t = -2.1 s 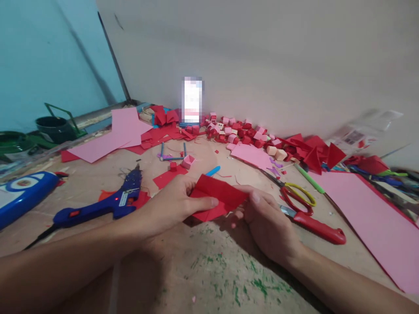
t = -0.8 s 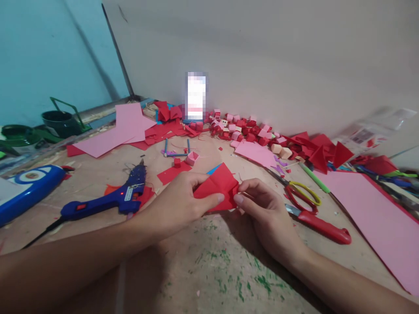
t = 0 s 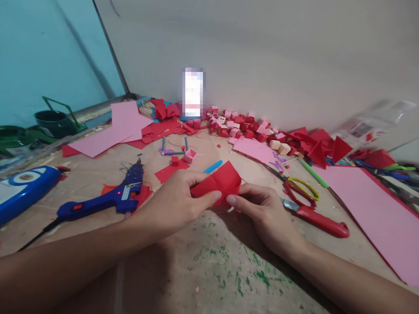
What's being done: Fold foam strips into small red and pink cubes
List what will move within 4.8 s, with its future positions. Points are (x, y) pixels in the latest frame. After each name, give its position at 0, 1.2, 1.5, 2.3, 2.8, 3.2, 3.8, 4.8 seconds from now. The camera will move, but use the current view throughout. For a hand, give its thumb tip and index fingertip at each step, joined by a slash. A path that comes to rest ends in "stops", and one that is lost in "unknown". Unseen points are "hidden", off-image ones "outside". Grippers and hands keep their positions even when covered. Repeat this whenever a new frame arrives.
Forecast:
red folded paper piece: (220, 182) (212, 173) (213, 174) (211, 170) (216, 179) (219, 186) (222, 189) (230, 182)
left hand: (222, 193)/(223, 204) (224, 180)/(216, 192) (223, 180)/(214, 192) (223, 176)/(215, 188) (224, 186)/(208, 203) (227, 193)/(215, 207) (232, 198)/(230, 206) (224, 188)/(214, 203)
right hand: (222, 198)/(225, 202) (231, 192)/(226, 203) (227, 193)/(225, 201) (231, 193)/(228, 202) (228, 198)/(227, 206) (229, 194)/(230, 208) (236, 191)/(239, 209) (236, 185)/(238, 204)

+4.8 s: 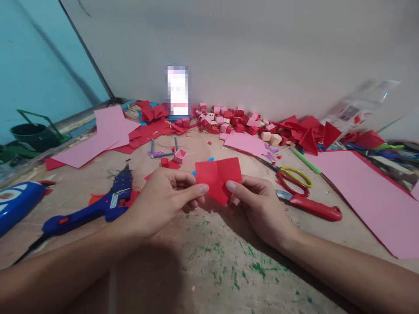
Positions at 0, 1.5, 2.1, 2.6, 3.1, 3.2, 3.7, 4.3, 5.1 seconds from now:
red folded paper piece: (218, 179) (215, 181) (205, 174) (204, 175) (207, 179) (209, 178) (211, 180) (210, 184) (203, 174)
left hand: (212, 185)/(204, 201) (216, 192)/(209, 199) (202, 180)/(196, 188) (203, 178)/(199, 187) (213, 183)/(212, 188) (215, 186)/(214, 190) (215, 194)/(211, 205) (217, 195)/(212, 207) (211, 181)/(207, 192)
right hand: (223, 181)/(228, 200) (239, 177)/(219, 194) (227, 196)/(210, 187) (223, 192)/(209, 194) (221, 189)/(215, 166) (221, 186)/(223, 152) (215, 191)/(219, 203) (212, 192)/(218, 204) (217, 193)/(213, 205)

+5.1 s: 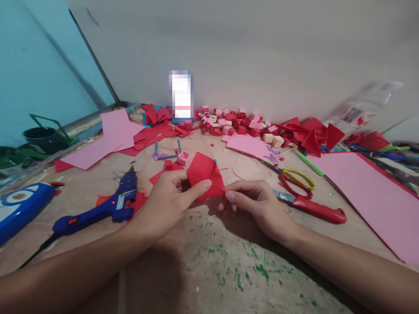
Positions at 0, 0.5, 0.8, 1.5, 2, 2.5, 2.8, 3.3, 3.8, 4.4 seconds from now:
red folded paper piece: (206, 176) (206, 178) (207, 183) (206, 210) (208, 210) (210, 217) (209, 219) (209, 221) (210, 217) (210, 214)
left hand: (214, 182)/(211, 194) (218, 188)/(214, 194) (221, 188)/(217, 193) (216, 186)/(216, 199) (220, 191)/(219, 203) (222, 196)/(221, 206) (221, 196)/(218, 206) (222, 199)/(220, 205) (222, 198)/(220, 206) (220, 194)/(217, 204)
right hand: (220, 194)/(217, 206) (218, 197)/(216, 205) (221, 194)/(221, 195) (219, 198)/(221, 211) (218, 201)/(218, 210) (218, 202)/(217, 214) (216, 202)/(215, 214) (214, 204)/(212, 216) (214, 204)/(218, 215) (219, 195)/(221, 207)

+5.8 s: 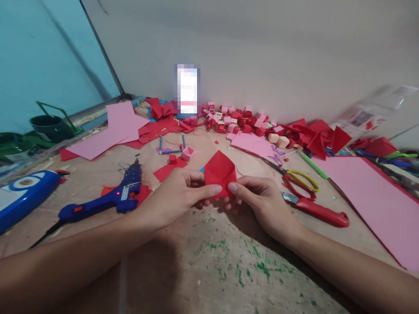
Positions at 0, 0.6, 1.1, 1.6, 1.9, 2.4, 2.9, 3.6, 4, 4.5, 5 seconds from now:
red folded paper piece: (220, 174) (220, 177) (214, 174) (212, 171) (219, 179) (220, 186) (220, 184) (227, 182) (230, 172) (233, 170) (224, 186)
left hand: (226, 188)/(220, 197) (228, 193)/(227, 202) (224, 183)/(221, 196) (219, 179)/(214, 192) (224, 188)/(221, 200) (227, 195)/(218, 207) (228, 193)/(220, 207) (226, 187)/(224, 193) (225, 187)/(218, 205) (221, 191)/(219, 203) (222, 181)/(219, 177)
right hand: (225, 183)/(226, 200) (221, 189)/(223, 203) (229, 183)/(223, 203) (225, 187)/(224, 205) (223, 189)/(224, 205) (228, 186)/(241, 212) (230, 181)/(238, 206) (228, 182)/(235, 201) (224, 190)/(225, 202) (228, 184)/(227, 197) (228, 187)/(223, 196)

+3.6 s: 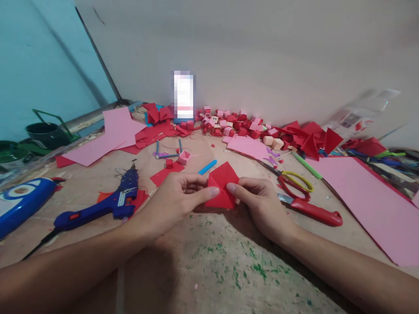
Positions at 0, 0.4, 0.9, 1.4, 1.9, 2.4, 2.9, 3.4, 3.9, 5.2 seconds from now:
red folded paper piece: (222, 185) (225, 175) (228, 173) (219, 189) (217, 200) (212, 202) (218, 199) (214, 193) (214, 195) (214, 207)
left hand: (222, 190)/(219, 196) (220, 190)/(214, 208) (217, 194)/(215, 206) (217, 184)/(215, 180) (215, 186)/(216, 182) (218, 187)/(215, 187) (222, 189)/(219, 177) (222, 197)/(222, 198) (222, 201)/(223, 203) (221, 209)/(221, 216)
right hand: (223, 185)/(231, 204) (219, 193)/(221, 205) (223, 187)/(222, 200) (223, 190)/(218, 199) (224, 188)/(218, 184) (226, 191)/(217, 187) (221, 188)/(218, 195) (220, 189)/(216, 194) (218, 194)/(218, 203) (222, 193)/(222, 200)

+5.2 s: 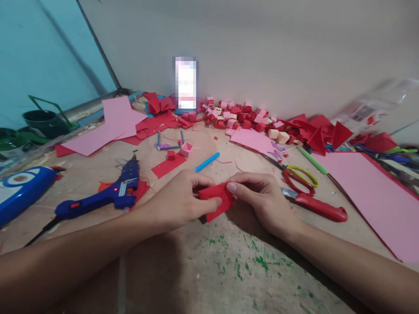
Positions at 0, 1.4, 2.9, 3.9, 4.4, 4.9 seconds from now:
red folded paper piece: (217, 200) (215, 192) (221, 176) (228, 169) (227, 172) (219, 192)
left hand: (224, 202)/(224, 209) (223, 193)/(222, 202) (219, 179)/(209, 195) (234, 186)/(208, 199) (228, 183)/(207, 195) (224, 184)/(219, 186)
right hand: (225, 186)/(225, 192) (226, 180)/(226, 196) (226, 182)/(226, 194) (225, 181)/(219, 200) (225, 183)/(222, 197) (229, 176)/(227, 193)

